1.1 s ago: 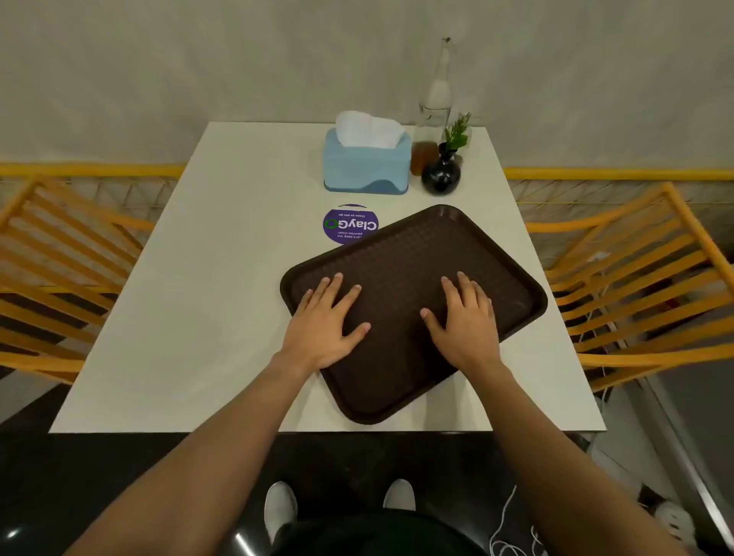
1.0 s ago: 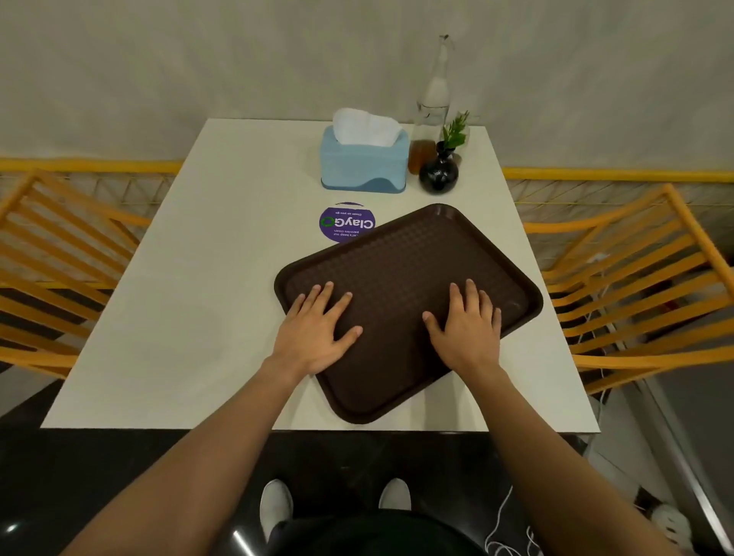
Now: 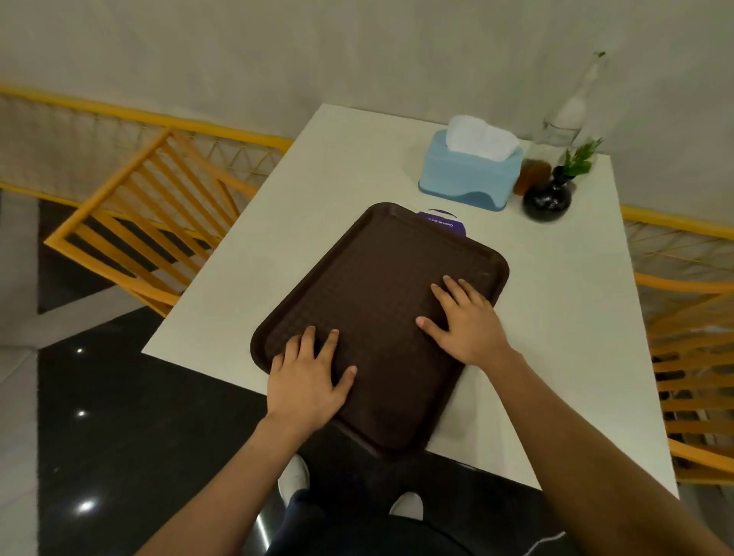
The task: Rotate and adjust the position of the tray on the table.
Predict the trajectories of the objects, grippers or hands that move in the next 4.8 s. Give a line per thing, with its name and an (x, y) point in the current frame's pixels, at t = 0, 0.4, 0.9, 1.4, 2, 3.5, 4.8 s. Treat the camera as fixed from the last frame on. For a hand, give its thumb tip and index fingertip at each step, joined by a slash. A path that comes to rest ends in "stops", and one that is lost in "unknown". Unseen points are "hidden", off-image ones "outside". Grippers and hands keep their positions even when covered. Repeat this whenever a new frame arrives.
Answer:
dark brown plastic tray: (384, 315) (377, 316) (369, 314) (336, 292) (322, 263) (317, 258) (314, 253)
left hand: (354, 364)/(333, 327) (307, 310)/(306, 297) (281, 296)/(283, 275) (249, 285)/(251, 259) (236, 255)/(239, 232) (235, 257)/(239, 230) (236, 238)/(239, 220)
right hand: (421, 315)/(436, 286) (435, 287)/(433, 282) (446, 326)/(460, 309) (401, 298)/(421, 283) (384, 262)/(403, 248) (369, 289)/(393, 268) (368, 280)/(395, 260)

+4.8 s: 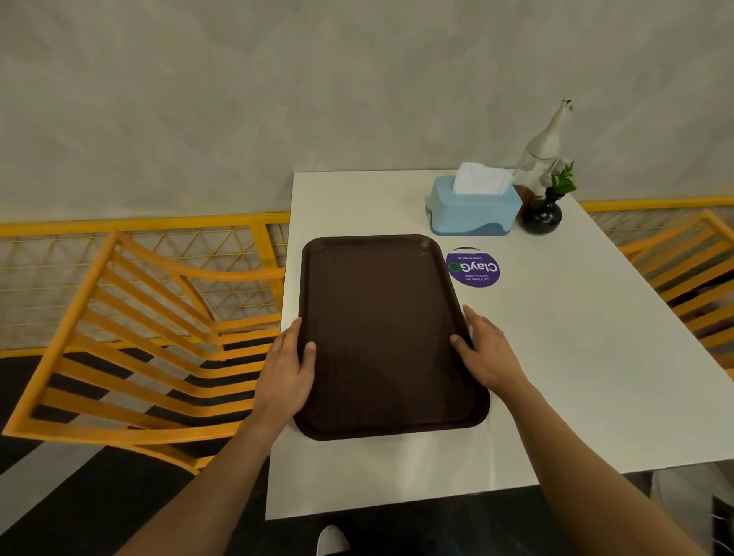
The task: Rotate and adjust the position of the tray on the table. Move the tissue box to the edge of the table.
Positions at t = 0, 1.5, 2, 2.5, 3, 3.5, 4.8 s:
dark brown plastic tray: (382, 326) (374, 301) stops
light blue tissue box: (474, 203) (476, 202) (473, 203) (443, 184) (363, 179) (330, 187) (331, 169)
left hand: (312, 339)/(297, 318) (472, 217)/(428, 190) (465, 216)/(444, 199) (433, 198)/(412, 178) (349, 192)/(329, 173) (315, 198)/(295, 180) (309, 194)/(293, 184)
right hand: (452, 334)/(465, 307) (495, 217)/(518, 193) (492, 222)/(508, 201) (463, 202)/(478, 183) (381, 196)/(399, 178) (345, 200)/(365, 182) (349, 181)/(362, 166)

